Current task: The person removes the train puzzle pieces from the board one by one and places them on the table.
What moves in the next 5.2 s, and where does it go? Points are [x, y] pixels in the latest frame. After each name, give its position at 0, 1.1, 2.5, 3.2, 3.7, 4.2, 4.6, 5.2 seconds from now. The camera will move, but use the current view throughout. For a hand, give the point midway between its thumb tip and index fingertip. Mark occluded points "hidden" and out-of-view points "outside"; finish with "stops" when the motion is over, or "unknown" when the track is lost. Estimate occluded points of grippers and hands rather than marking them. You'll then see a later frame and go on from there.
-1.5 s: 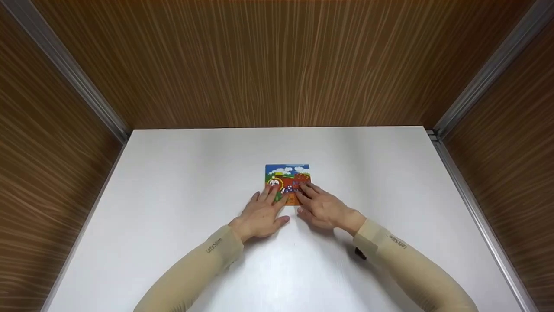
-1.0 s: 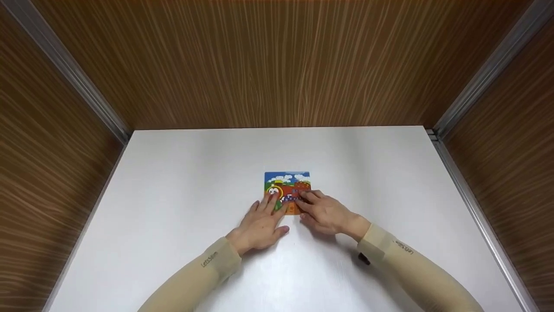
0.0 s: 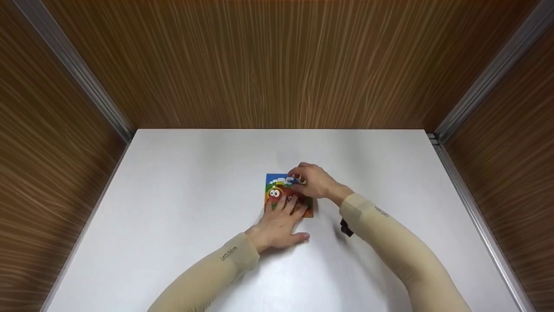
sky and yellow chimney corner puzzle piece: [276, 182] [275, 183] [275, 183] [290, 178] [307, 180] [325, 180] [330, 180] [330, 180]
right hand: [294, 180] [281, 182] [285, 175] [296, 170] [313, 169] [332, 170] [337, 172] [336, 173]

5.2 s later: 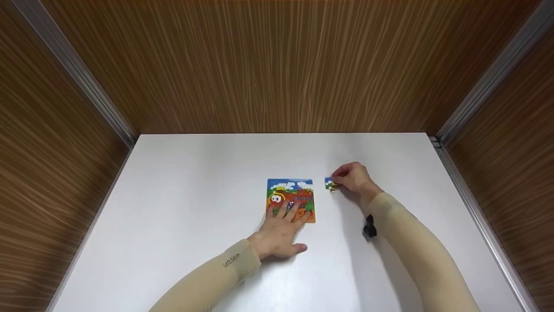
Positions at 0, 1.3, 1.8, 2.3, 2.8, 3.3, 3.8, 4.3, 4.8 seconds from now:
cloud and green hill edge puzzle piece: [291, 186] [291, 186] [291, 186] [291, 186] [289, 186] [289, 186] [290, 186] [291, 185] [304, 183]
right hand: [337, 177] [324, 176] [309, 178] [298, 182] [296, 185] [296, 186] [296, 182] [300, 179] [314, 178]

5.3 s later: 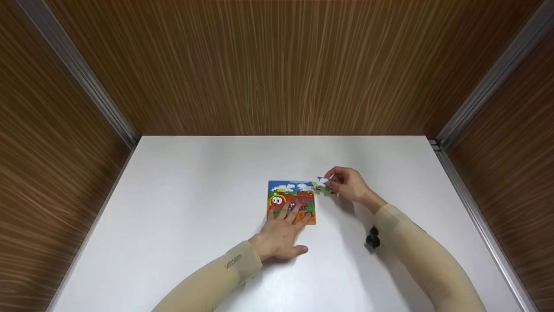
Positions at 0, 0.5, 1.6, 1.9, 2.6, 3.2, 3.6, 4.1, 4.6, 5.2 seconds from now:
cloud and green hill edge puzzle piece: [320, 184] [339, 185] [348, 187] [348, 186] [349, 186] stops
right hand: [331, 180] [348, 180] [359, 180] [358, 180] [359, 179] [351, 178] [344, 177] [332, 181] [317, 185] [309, 188]

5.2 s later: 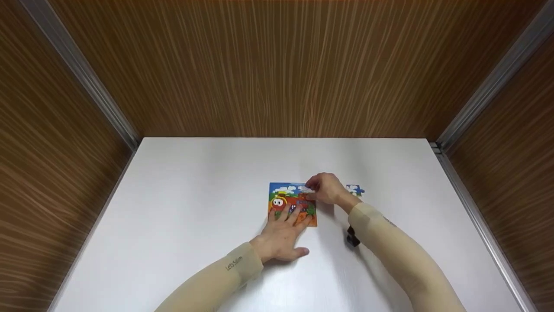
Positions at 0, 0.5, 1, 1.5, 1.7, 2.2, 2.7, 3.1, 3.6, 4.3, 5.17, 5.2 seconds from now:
cloud and red wagon corner puzzle piece: [306, 191] [306, 191] [306, 191] [305, 190] [305, 190] [308, 189] [320, 188] [329, 184] [347, 183] [374, 190] stops
right hand: [310, 190] [310, 190] [310, 189] [311, 184] [311, 184] [315, 184] [327, 181] [338, 177] [355, 175] [378, 179] stops

